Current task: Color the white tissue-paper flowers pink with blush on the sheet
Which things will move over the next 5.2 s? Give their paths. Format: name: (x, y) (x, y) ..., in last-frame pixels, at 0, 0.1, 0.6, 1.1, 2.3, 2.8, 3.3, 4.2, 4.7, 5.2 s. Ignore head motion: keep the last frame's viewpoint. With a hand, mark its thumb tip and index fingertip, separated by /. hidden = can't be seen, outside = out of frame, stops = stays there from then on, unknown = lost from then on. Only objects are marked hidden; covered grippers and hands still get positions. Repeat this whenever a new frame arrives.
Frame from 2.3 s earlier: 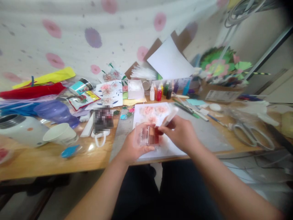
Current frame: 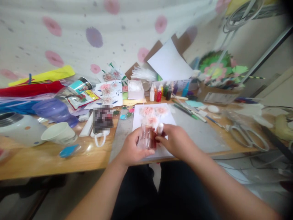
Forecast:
blush palette with clear lid: (149, 138) (150, 139) (149, 139) (147, 138) hidden hidden (148, 137) (140, 131) (143, 133) (149, 138)
white-handled makeup brush: (159, 131) (165, 129) (163, 131) (161, 137) (167, 134) (163, 133) (163, 133) (170, 124) (167, 124) (167, 125)
right hand: (160, 136)/(160, 137) (160, 135)/(160, 136) (159, 136)/(159, 138) (159, 138)/(156, 139) (161, 139)/(158, 140) (161, 138)/(158, 139) (162, 137)/(159, 138) (162, 130)/(165, 134) (159, 128)/(158, 131) (159, 130)/(160, 133)

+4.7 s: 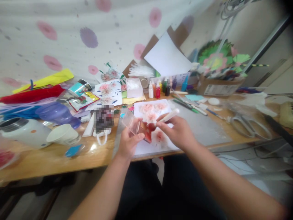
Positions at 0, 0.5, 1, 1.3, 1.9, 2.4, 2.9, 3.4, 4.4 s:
blush palette with clear lid: (142, 130) (148, 134) (147, 135) (147, 136) (144, 135) (141, 135) (142, 134) (141, 134) (157, 129)
white-handled makeup brush: (164, 119) (165, 120) (162, 125) (160, 126) (166, 121) (166, 121) (166, 121) (186, 129) (166, 120)
left hand: (144, 135)/(142, 120) (151, 142)/(148, 124) (150, 139)/(148, 126) (151, 141)/(149, 125) (148, 140)/(146, 126) (144, 138)/(140, 125) (143, 136)/(139, 125) (141, 134)/(138, 125) (162, 135)/(159, 121)
right hand: (157, 124)/(156, 127) (157, 126)/(159, 129) (160, 129)/(162, 132) (157, 127)/(159, 131) (158, 127)/(160, 132) (158, 127)/(159, 131) (157, 128)/(158, 132) (173, 134)/(171, 134) (165, 124)/(166, 127)

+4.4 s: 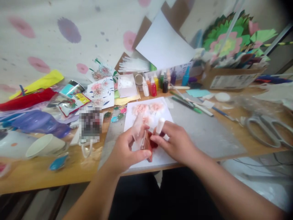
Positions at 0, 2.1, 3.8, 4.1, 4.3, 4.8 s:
blush palette with clear lid: (146, 143) hidden (133, 155) (133, 155) (134, 156) (117, 151)
white-handled makeup brush: (158, 130) (154, 141) (155, 139) (158, 141) (160, 139) (203, 130)
right hand: (155, 135)/(158, 139) (149, 146)/(153, 150) (144, 147)/(148, 150) (147, 146)/(148, 150) (147, 145)/(149, 149) (195, 128)/(192, 129)

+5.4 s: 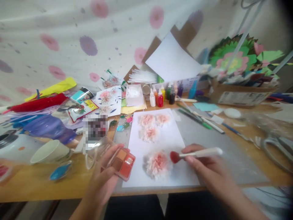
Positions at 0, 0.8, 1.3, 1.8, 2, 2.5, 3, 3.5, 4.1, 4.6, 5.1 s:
blush palette with clear lid: (121, 162) (107, 160) (103, 161) (101, 161) (101, 161) (100, 160) (99, 160) (98, 159) (98, 171) (104, 179) (101, 176)
white-handled makeup brush: (196, 154) (151, 140) (141, 134) (131, 140) (133, 137) (122, 157) (145, 139) (130, 151) (147, 140) (139, 130) (129, 123)
left hand: (113, 164)/(120, 146) (92, 160)/(106, 145) (87, 162)/(103, 146) (87, 162)/(102, 146) (86, 163)/(101, 146) (86, 162)/(101, 146) (84, 163)/(99, 147) (84, 162)/(98, 146) (83, 173)/(100, 152) (88, 179)/(111, 154) (85, 175)/(108, 153)
right hand: (186, 156)/(183, 155) (149, 142)/(154, 148) (135, 140)/(137, 145) (132, 145)/(132, 147) (129, 147)/(130, 148) (121, 164)/(121, 166) (142, 148)/(144, 150) (124, 164)/(126, 166) (139, 149)/(144, 151) (139, 134)/(139, 135) (131, 125)/(132, 124)

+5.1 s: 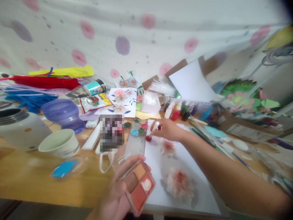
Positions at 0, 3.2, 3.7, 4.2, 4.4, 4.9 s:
blush palette with clear lid: (137, 185) hidden hidden (134, 177) stops
white-handled makeup brush: (153, 130) (184, 117) (197, 122) (195, 141) (179, 133) (187, 131)
right hand: (155, 132)/(156, 132) (181, 117)/(182, 120) (192, 120)/(192, 123) (192, 139)/(194, 143) (177, 134)/(178, 138) (182, 129)/(182, 134)

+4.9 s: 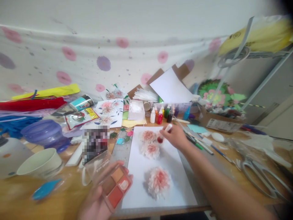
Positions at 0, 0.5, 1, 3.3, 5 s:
blush palette with clear lid: (114, 186) (115, 185) (117, 180) (262, 153) hidden
white-handled makeup brush: (165, 133) (166, 144) (157, 149) (217, 144) hidden
white sheet with tissue-paper flowers: (155, 161) (155, 161) (155, 161) (155, 160) outside
left hand: (98, 180)/(111, 164) (99, 181)/(112, 163) (101, 180)/(114, 163) (132, 208)/(131, 185) unknown
right hand: (160, 132)/(161, 136) (164, 141)/(167, 147) (150, 150)/(151, 153) (192, 151)/(187, 147) outside

